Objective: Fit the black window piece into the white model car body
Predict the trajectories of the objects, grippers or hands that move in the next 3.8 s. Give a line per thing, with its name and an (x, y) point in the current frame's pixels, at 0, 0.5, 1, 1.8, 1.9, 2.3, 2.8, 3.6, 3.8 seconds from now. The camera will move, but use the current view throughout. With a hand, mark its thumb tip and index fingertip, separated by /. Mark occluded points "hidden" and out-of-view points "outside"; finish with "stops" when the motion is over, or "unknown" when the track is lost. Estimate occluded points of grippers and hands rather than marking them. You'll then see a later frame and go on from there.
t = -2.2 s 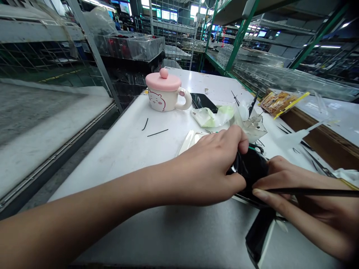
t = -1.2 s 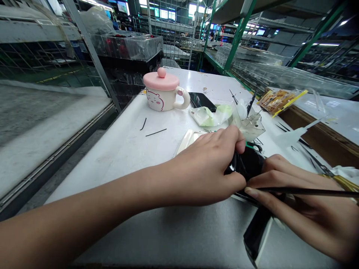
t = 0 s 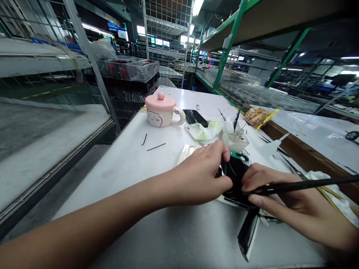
long black tweezers: (303, 185) (289, 198) (292, 184) (296, 190) (296, 188) (294, 189) (290, 183) (295, 179) (296, 180)
left hand: (225, 179)/(226, 166) (225, 181)/(227, 168) (226, 181)/(226, 168) (226, 179)/(227, 168) (225, 179)/(226, 168) (221, 188)/(231, 177) (224, 190)/(243, 186) (251, 194)/(242, 199) (251, 193)/(240, 199)
right hand: (250, 202)/(248, 202) (246, 204)/(247, 205) (247, 199)/(248, 203) (250, 197)/(247, 197) (252, 197)/(250, 196) (246, 197)/(249, 197) (245, 196)/(248, 200) (250, 190)/(252, 197) (250, 191)/(254, 198)

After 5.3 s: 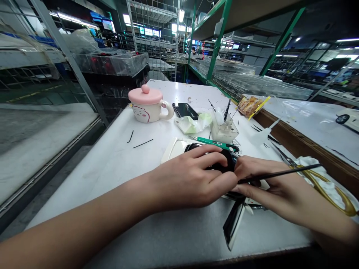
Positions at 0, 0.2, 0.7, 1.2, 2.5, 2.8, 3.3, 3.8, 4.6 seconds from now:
white model car with black windows: (223, 169) (222, 169) (222, 171) (221, 169) (221, 169) (221, 170) (221, 177) (219, 175) (219, 175)
long black tweezers: (278, 174) (277, 174) (279, 174) (284, 177) (283, 176) (281, 178) (283, 183) (277, 182) (277, 180)
left hand: (225, 178)/(217, 185) (225, 179)/(219, 185) (228, 183)/(223, 188) (226, 175)/(223, 183) (218, 176)/(219, 187) (216, 176)/(220, 187) (210, 179)/(220, 187) (202, 158)/(207, 157) (204, 161)/(210, 159)

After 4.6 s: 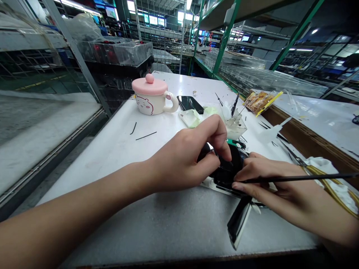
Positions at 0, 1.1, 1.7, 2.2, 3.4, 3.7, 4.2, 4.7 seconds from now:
white model car with black windows: (227, 170) (227, 170) (226, 170) (229, 168) (233, 175) (228, 175) (225, 176) (226, 173)
long black tweezers: (292, 179) (291, 176) (290, 180) (293, 171) outside (278, 162) (275, 167) (275, 167)
thin needle applicator: hidden hidden hidden hidden hidden hidden (236, 112) (288, 118)
left hand: (211, 155)/(220, 153) (211, 157)/(219, 154) (212, 157)/(219, 154) (212, 157)/(219, 155) (206, 159)/(211, 156) (204, 158)/(214, 154) (218, 161)/(218, 149) (229, 181)/(225, 148)
right hand: (237, 187)/(237, 192) (237, 185)/(239, 192) (235, 185)/(237, 192) (237, 184)/(241, 191) (321, 147)/(315, 156) (273, 164)/(279, 169) (234, 106)/(235, 112) (322, 59)/(339, 86)

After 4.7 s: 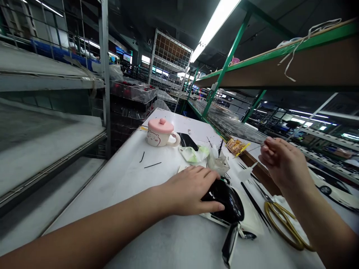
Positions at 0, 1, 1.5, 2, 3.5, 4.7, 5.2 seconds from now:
white model car with black windows: (222, 202) (223, 202) (223, 201) (225, 202) (223, 198) (228, 207) (229, 199)
thin needle applicator: (255, 164) (247, 206) (247, 210) (268, 155) hidden hidden hidden
left hand: (225, 208)/(220, 182) (222, 200)/(222, 182) (222, 200)/(222, 184) (221, 199)/(221, 183) (230, 214)/(222, 174) (212, 209)/(237, 185) (204, 188)/(229, 191)
right hand: (264, 138)/(274, 152) (249, 202)/(260, 210) (252, 206)/(263, 215) (266, 150)/(280, 157) (235, 225)/(242, 191) (267, 207)/(259, 198) (277, 218)/(249, 197)

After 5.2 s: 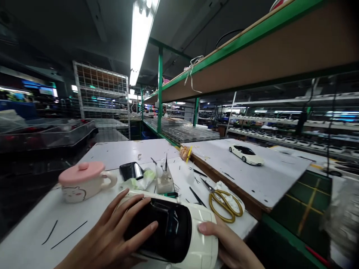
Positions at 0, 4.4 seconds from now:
left hand: (139, 234)/(157, 225) (128, 215)/(133, 195)
right hand: (198, 226)/(186, 213) (172, 249)/(166, 262)

